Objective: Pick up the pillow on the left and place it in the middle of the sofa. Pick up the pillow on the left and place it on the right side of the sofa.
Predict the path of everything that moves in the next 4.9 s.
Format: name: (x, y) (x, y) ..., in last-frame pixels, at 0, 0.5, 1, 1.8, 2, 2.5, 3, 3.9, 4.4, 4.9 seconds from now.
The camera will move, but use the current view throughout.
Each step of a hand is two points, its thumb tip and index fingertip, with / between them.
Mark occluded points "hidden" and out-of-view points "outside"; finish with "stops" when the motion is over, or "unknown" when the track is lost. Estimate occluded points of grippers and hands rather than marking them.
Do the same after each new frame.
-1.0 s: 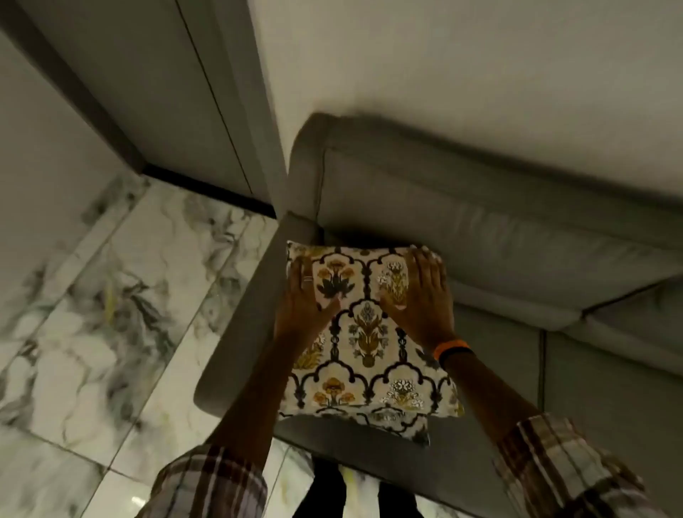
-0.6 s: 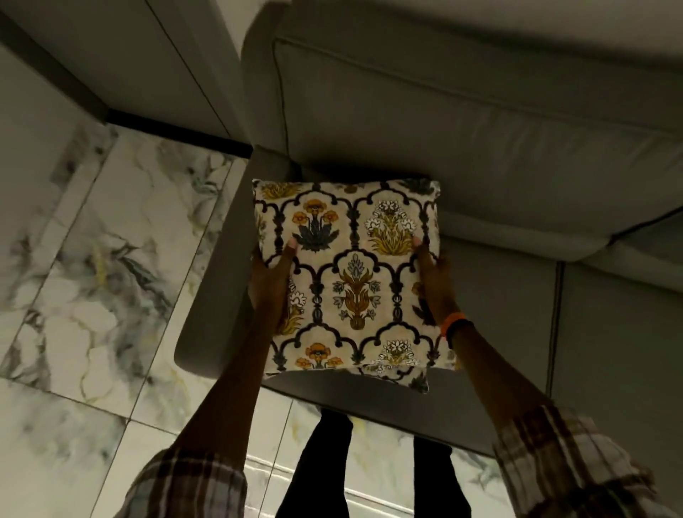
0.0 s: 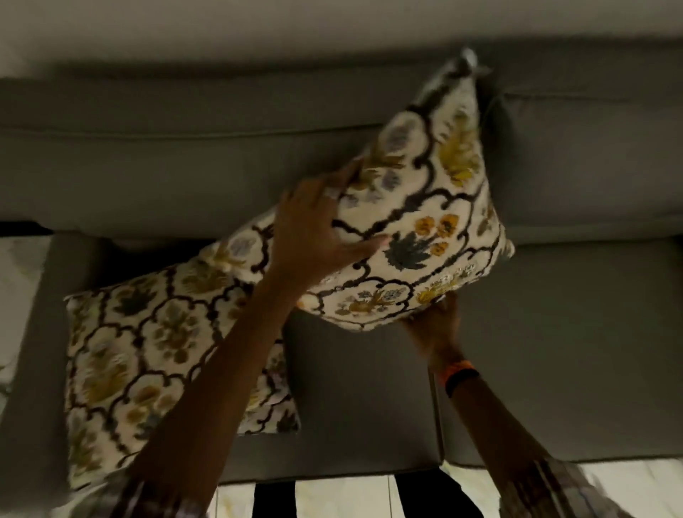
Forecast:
floral patterned pillow: (390, 219) (417, 250) (427, 253) (403, 256) stops
floral patterned pillow: (155, 358) (155, 358) (155, 358) (177, 352) (167, 349) (557, 222) outside outside (640, 276) hidden
floral patterned pillow: (275, 395) (275, 395) (275, 395) (275, 395) (275, 395) (275, 395) (275, 395) (275, 395) (275, 395) (214, 364)
left hand: (392, 235)/(353, 172) (391, 251)/(315, 230) (398, 265)/(372, 238) (83, 342)/(65, 357) (79, 325)/(51, 334) (576, 208)/(510, 164) outside outside/(656, 230) (399, 348)/(376, 325) (141, 339)/(129, 355)
right hand: (436, 276)/(417, 275) (448, 281)/(489, 251) (461, 276)/(487, 247) (201, 297)/(231, 294) (215, 293)/(238, 281) (608, 283)/(572, 264) outside/(671, 282) outside (432, 360)/(442, 337) (239, 329)/(263, 321)

